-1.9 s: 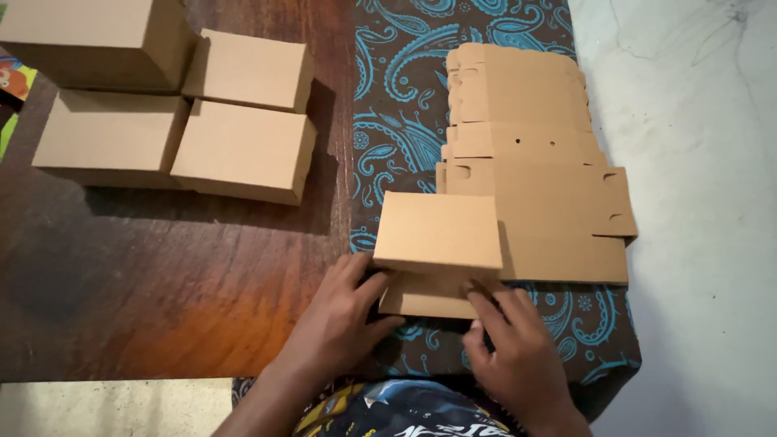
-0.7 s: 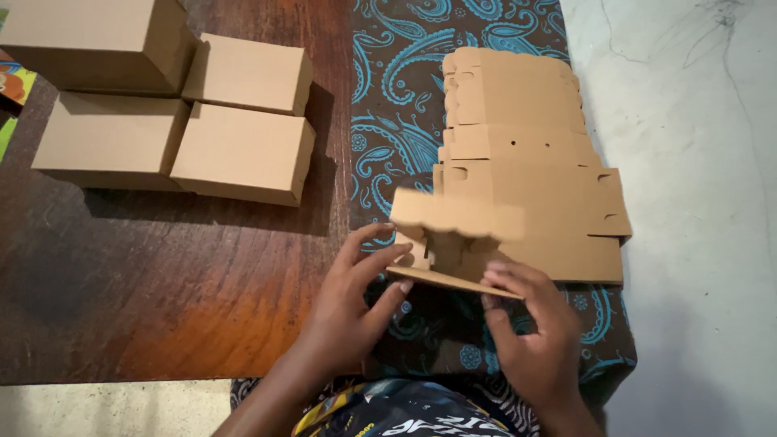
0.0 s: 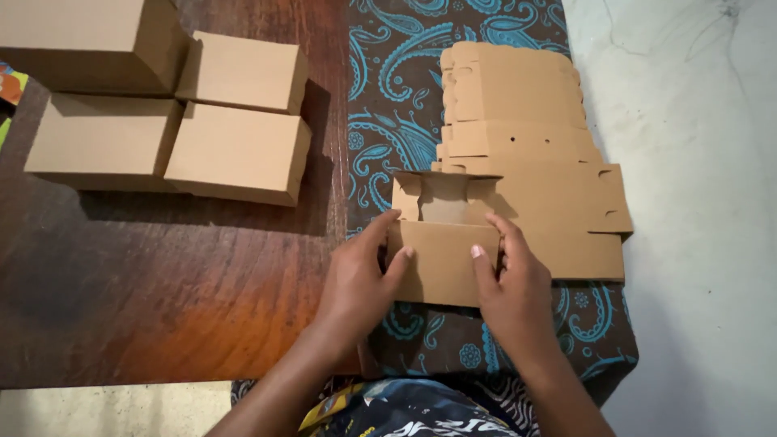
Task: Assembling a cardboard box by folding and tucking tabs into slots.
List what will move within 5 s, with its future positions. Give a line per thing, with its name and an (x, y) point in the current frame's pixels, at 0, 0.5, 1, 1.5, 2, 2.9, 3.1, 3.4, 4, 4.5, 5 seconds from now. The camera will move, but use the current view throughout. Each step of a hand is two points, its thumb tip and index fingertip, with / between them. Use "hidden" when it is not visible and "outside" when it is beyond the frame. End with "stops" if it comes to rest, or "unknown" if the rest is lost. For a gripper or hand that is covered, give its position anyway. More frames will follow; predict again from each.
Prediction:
brown cardboard box blank: (446, 239) (440, 243) (442, 239) (439, 241) (439, 247) (439, 251) (441, 253) (441, 252) (441, 251) (438, 250) (444, 256)
left hand: (408, 256)/(398, 213) (404, 250)/(398, 214) (413, 251)/(393, 168) (420, 261)/(398, 171) (419, 258)/(405, 200) (416, 250)/(420, 231) (417, 252)/(422, 234) (424, 262)/(426, 220) (438, 271)/(414, 203) (440, 271)/(417, 226) (432, 284)/(431, 290)
right hand: (477, 252)/(487, 215) (476, 252)/(483, 224) (475, 250)/(518, 174) (486, 208)/(485, 177) (483, 213)/(479, 203) (462, 222)/(463, 193) (467, 229)/(463, 201) (465, 223)/(452, 208) (450, 252)/(475, 206) (468, 221)/(460, 196) (496, 216)/(483, 215)

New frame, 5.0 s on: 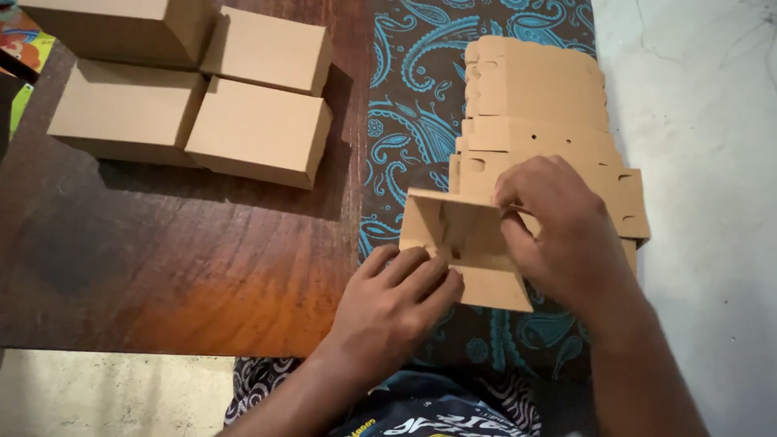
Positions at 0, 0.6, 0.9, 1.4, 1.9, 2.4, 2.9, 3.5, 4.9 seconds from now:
brown cardboard box blank: (464, 248) (452, 249) (450, 247) (452, 250) (453, 247) (449, 249) stops
left hand: (451, 274)/(449, 281) (436, 302)/(441, 285) (436, 304)/(437, 284) (443, 270)/(443, 230) (447, 252)/(449, 198) (448, 249)/(444, 196) (440, 255)/(412, 189) (441, 254)/(412, 188) (448, 255)/(416, 188)
right hand: (518, 212)/(506, 209) (472, 251)/(468, 255) (460, 270)/(456, 244) (450, 278)/(449, 247) (451, 253)/(466, 208) (459, 244)/(453, 199) (452, 242)/(489, 198) (451, 240)/(489, 198) (459, 246)/(484, 203)

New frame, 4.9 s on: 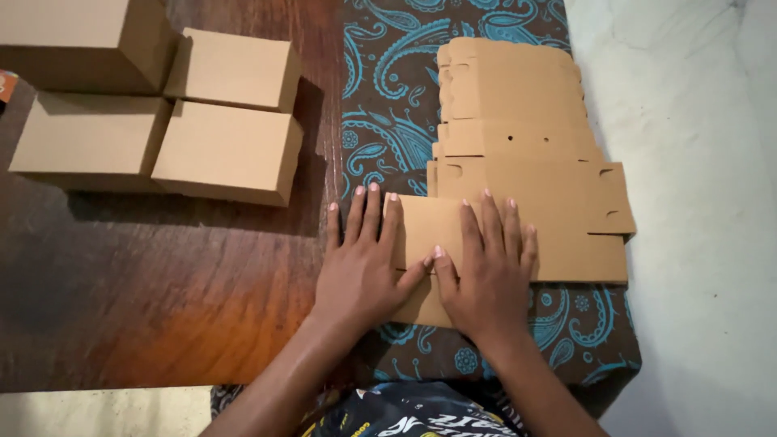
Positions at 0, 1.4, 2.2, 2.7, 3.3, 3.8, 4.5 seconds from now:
brown cardboard box blank: (425, 259) (432, 269) (424, 277) (423, 271) (418, 242) (416, 230) (410, 200)
left hand: (429, 263)/(392, 196) (429, 273)/(408, 207) (419, 297)/(398, 237) (388, 275)/(411, 233) (375, 170)/(400, 163) (378, 156)/(392, 152) (401, 165)/(401, 148)
right hand: (440, 253)/(463, 207) (453, 299)/(456, 241) (465, 292)/(443, 255) (442, 380)/(421, 331) (446, 354)/(419, 316) (447, 332)/(418, 292) (434, 233)/(409, 219)

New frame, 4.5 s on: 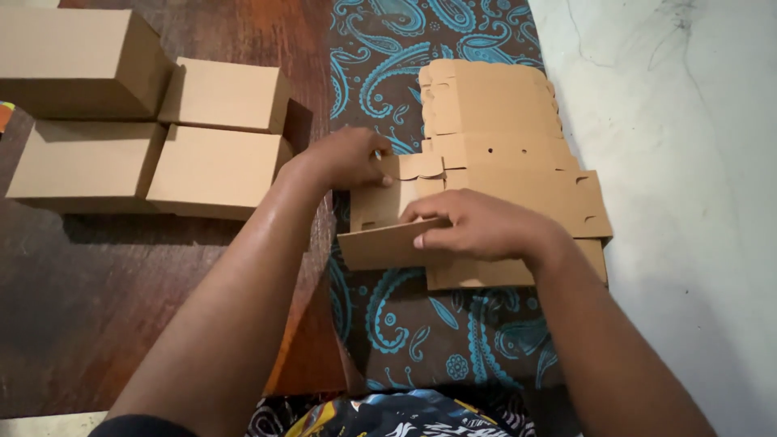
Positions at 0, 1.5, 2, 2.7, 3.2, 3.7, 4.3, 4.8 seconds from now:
brown cardboard box blank: (396, 211) (398, 208) (398, 207) (397, 211) (393, 210) (404, 226) (403, 240) (404, 250)
left hand: (386, 179)/(387, 162) (398, 220)/(391, 179) (399, 221)/(380, 174) (402, 223)/(379, 177) (397, 227)/(384, 190) (390, 316)/(411, 288) (430, 337)/(419, 339) (442, 379)/(439, 378)
right hand: (419, 241)/(395, 229) (416, 207)/(413, 178) (416, 206)/(428, 174) (417, 196)/(423, 171) (412, 172)/(399, 140) (432, 134)/(424, 122) (455, 237)/(461, 173) (438, 303)/(430, 262)

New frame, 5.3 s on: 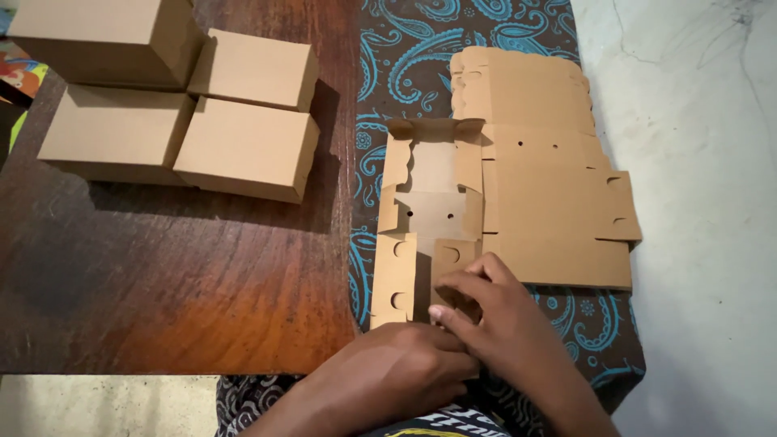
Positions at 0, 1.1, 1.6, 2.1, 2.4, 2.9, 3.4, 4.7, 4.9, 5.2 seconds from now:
brown cardboard box blank: (430, 240) (426, 238) (425, 235) (425, 234) (426, 234) (426, 236) (423, 229) stops
left hand: (454, 376)/(444, 383) (460, 392)/(444, 394) (459, 395)/(441, 400) (466, 404)/(487, 387) (465, 408)/(483, 375) (467, 409)/(450, 388) (483, 347)/(487, 324) (489, 311)/(495, 290) (490, 310)/(504, 291) (493, 309)/(491, 304)
right hand: (436, 309)/(437, 290) (465, 312)/(450, 281) (461, 329)/(451, 308) (483, 321)/(476, 253) (472, 320)/(457, 273) (480, 309)/(455, 272) (494, 300)/(488, 280) (501, 290)/(520, 240) (497, 292)/(511, 253) (501, 294)/(496, 289)

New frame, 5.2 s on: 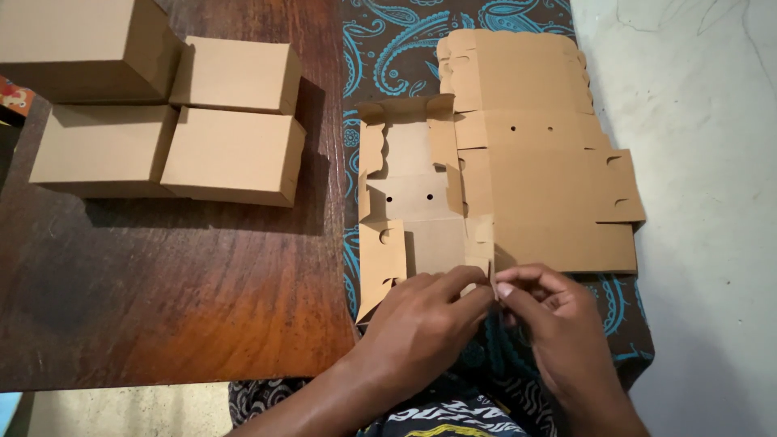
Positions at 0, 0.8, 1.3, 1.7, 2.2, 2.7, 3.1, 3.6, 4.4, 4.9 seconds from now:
brown cardboard box blank: (416, 222) (421, 221) (416, 224) (415, 224) (418, 223) (420, 223) (418, 223) (405, 208) (430, 204) (424, 209)
left hand: (486, 305)/(484, 300) (401, 287)/(398, 262) (392, 290)/(394, 266) (394, 292)/(397, 262) (396, 257)/(419, 239) (453, 289)/(408, 311) (424, 284)/(404, 295) (393, 270)/(391, 259) (369, 274)/(362, 283) (372, 271)/(367, 263)
right hand: (498, 287)/(493, 282) (503, 286)/(506, 263) (393, 339)/(392, 292) (379, 353)/(390, 301) (403, 321)/(402, 313) (406, 341)/(399, 346) (390, 341)/(403, 356) (396, 375)/(386, 344) (399, 332)/(391, 305) (388, 299)/(388, 271)

